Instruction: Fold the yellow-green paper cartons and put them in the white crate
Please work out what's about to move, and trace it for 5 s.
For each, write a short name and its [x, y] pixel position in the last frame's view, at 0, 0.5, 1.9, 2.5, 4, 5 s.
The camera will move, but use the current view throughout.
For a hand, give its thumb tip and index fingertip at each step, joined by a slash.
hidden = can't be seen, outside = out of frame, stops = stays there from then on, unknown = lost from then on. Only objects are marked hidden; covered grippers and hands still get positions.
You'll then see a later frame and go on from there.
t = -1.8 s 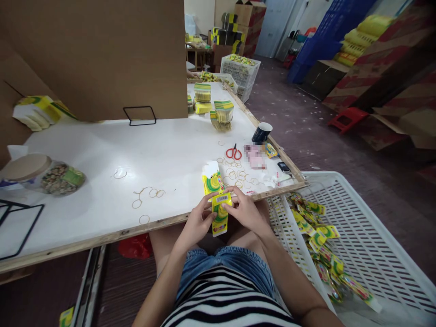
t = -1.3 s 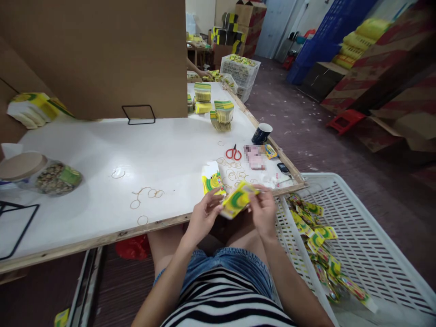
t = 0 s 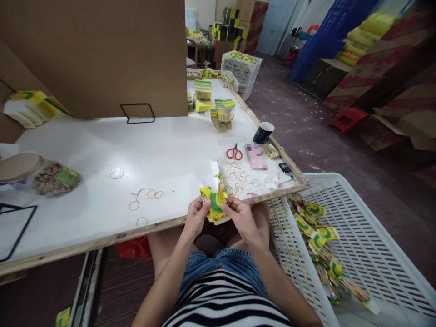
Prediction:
yellow-green paper carton: [216, 200] [220, 207] [228, 216] hidden hidden hidden
yellow-green paper carton: hidden hidden [213, 181] [216, 184] [222, 215] [223, 213]
left hand: [212, 201]/[216, 197] [217, 210]/[211, 188] [225, 212]/[224, 193] [218, 211]/[220, 196] [221, 216]/[218, 199] [223, 211]/[219, 194]
right hand: [220, 205]/[220, 203] [225, 205]/[227, 187] [231, 203]/[232, 194] [225, 190]/[227, 191] [228, 201]/[223, 201] [226, 203]/[224, 194]

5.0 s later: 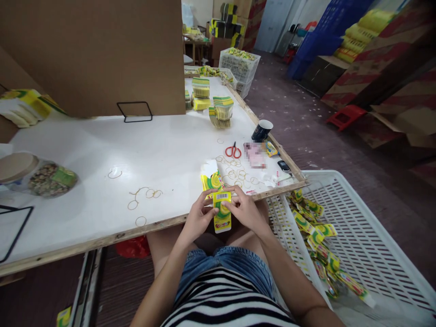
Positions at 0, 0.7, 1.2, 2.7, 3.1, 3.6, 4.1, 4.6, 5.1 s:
yellow-green paper carton: [222, 212] [302, 209] hidden hidden hidden hidden hidden hidden hidden
yellow-green paper carton: [211, 178] [215, 182] [216, 194] [221, 212] [221, 210] [231, 207] hidden hidden hidden
yellow-green paper carton: hidden hidden hidden [211, 178] [211, 178] [211, 178] [214, 181] [214, 194] [214, 194]
left hand: [222, 209]/[218, 193] [216, 205]/[216, 190] [208, 196]/[215, 187] [220, 210]/[218, 195] [222, 208]/[222, 192] [227, 205]/[224, 189] [217, 207]/[219, 192] [206, 195]/[212, 188] [211, 196]/[201, 184]
right hand: [225, 201]/[223, 192] [223, 191]/[226, 188] [222, 197]/[224, 193] [236, 194]/[229, 195] [225, 203]/[226, 193] [240, 197]/[242, 189] [221, 191]/[222, 189] [221, 197]/[222, 193] [220, 199]/[223, 201]

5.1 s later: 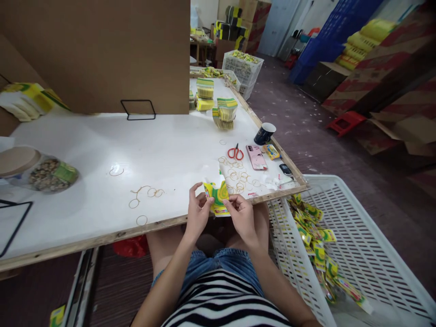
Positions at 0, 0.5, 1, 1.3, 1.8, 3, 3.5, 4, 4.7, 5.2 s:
yellow-green paper carton: [217, 195] [223, 212] [223, 209] [223, 211] [223, 211] hidden hidden hidden hidden hidden
yellow-green paper carton: hidden hidden [214, 178] [214, 178] [214, 178] [216, 183] [212, 197] [214, 193] [219, 201] [224, 210]
left hand: [214, 197]/[204, 185] [221, 214]/[217, 199] [223, 209]/[219, 193] [223, 210]/[223, 193] [224, 209]/[223, 192] [218, 206]/[218, 190] [205, 200]/[215, 193] [211, 199]/[213, 196] [216, 206]/[207, 186] [221, 214]/[212, 188]
right hand: [223, 201]/[225, 202] [228, 201]/[225, 198] [232, 197]/[229, 190] [229, 203]/[228, 193] [226, 204]/[228, 193] [225, 188]/[227, 186] [222, 200]/[223, 195] [217, 205]/[218, 203] [223, 197]/[223, 183] [228, 193]/[227, 191]

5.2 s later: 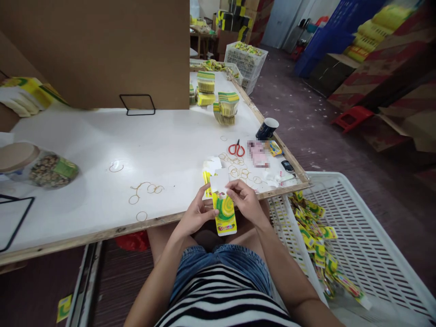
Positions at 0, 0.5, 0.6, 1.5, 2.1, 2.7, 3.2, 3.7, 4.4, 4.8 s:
yellow-green paper carton: [223, 207] [223, 207] [224, 206] [314, 202] hidden hidden hidden hidden hidden hidden
yellow-green paper carton: hidden [215, 175] [215, 175] [217, 179] [222, 183] [215, 197] [221, 203] [226, 211] [225, 208] [229, 209]
left hand: [220, 211]/[212, 185] [223, 207]/[221, 190] [223, 205]/[220, 189] [215, 198]/[217, 186] [212, 194]/[210, 183] [213, 195]/[213, 189] [219, 205]/[212, 186] [223, 212]/[213, 187] [223, 206]/[222, 191] [228, 205]/[224, 187]
right hand: [228, 190]/[226, 188] [225, 199]/[222, 188] [224, 197]/[222, 187] [238, 187]/[240, 182] [232, 187]/[233, 182] [220, 200]/[220, 202] [224, 201]/[227, 183] [232, 195]/[228, 196] [228, 201]/[227, 189] [234, 196]/[233, 194]

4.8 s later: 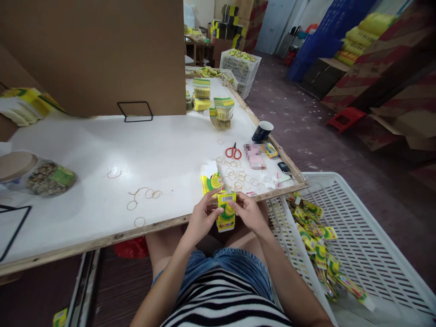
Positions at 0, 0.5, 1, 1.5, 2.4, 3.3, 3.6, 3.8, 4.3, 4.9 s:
yellow-green paper carton: [211, 180] [214, 184] [212, 197] [214, 195] [221, 219] [219, 211] [219, 213] [223, 214] [313, 192] hidden
yellow-green paper carton: hidden hidden hidden hidden [210, 180] [210, 180] [210, 180] [210, 180] [213, 183] [212, 195]
left hand: [225, 208]/[221, 191] [213, 207]/[215, 194] [205, 200]/[212, 191] [211, 200]/[203, 189] [220, 221]/[215, 206] [220, 211]/[217, 196] [219, 209]/[215, 194] [222, 211]/[218, 194] [214, 204]/[215, 192] [206, 196]/[212, 187]
right hand: [231, 199]/[230, 197] [222, 189]/[224, 188] [219, 200]/[220, 196] [217, 201]/[220, 203] [225, 202]/[219, 207] [225, 204]/[221, 192] [222, 204]/[221, 193] [222, 202]/[221, 195] [231, 190]/[234, 185] [221, 196]/[223, 192]

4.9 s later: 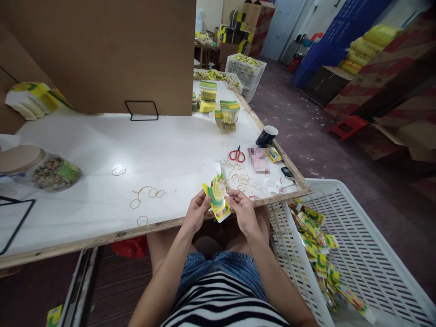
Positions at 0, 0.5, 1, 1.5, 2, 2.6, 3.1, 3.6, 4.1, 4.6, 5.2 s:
yellow-green paper carton: [217, 196] [216, 196] [225, 217] [227, 213] [230, 215] hidden hidden hidden hidden hidden hidden
yellow-green paper carton: hidden hidden [216, 181] [216, 181] [216, 181] [217, 184] [216, 195] [216, 201] [218, 197] [216, 203] [222, 213]
left hand: [211, 197]/[216, 188] [216, 196]/[212, 188] [224, 215]/[219, 199] [226, 211]/[222, 195] [229, 213]/[224, 194] [216, 206]/[218, 192] [212, 199]/[213, 188] [212, 210]/[217, 198] [217, 203]/[218, 197] [213, 199]/[212, 199] [220, 213]/[217, 195]
right hand: [226, 197]/[227, 194] [222, 200]/[224, 203] [231, 201]/[228, 203] [236, 198]/[230, 194] [230, 202]/[226, 194] [227, 194]/[229, 190] [226, 199]/[228, 194] [224, 203]/[224, 200] [222, 204]/[224, 207] [219, 209]/[222, 215] [229, 205]/[226, 196]

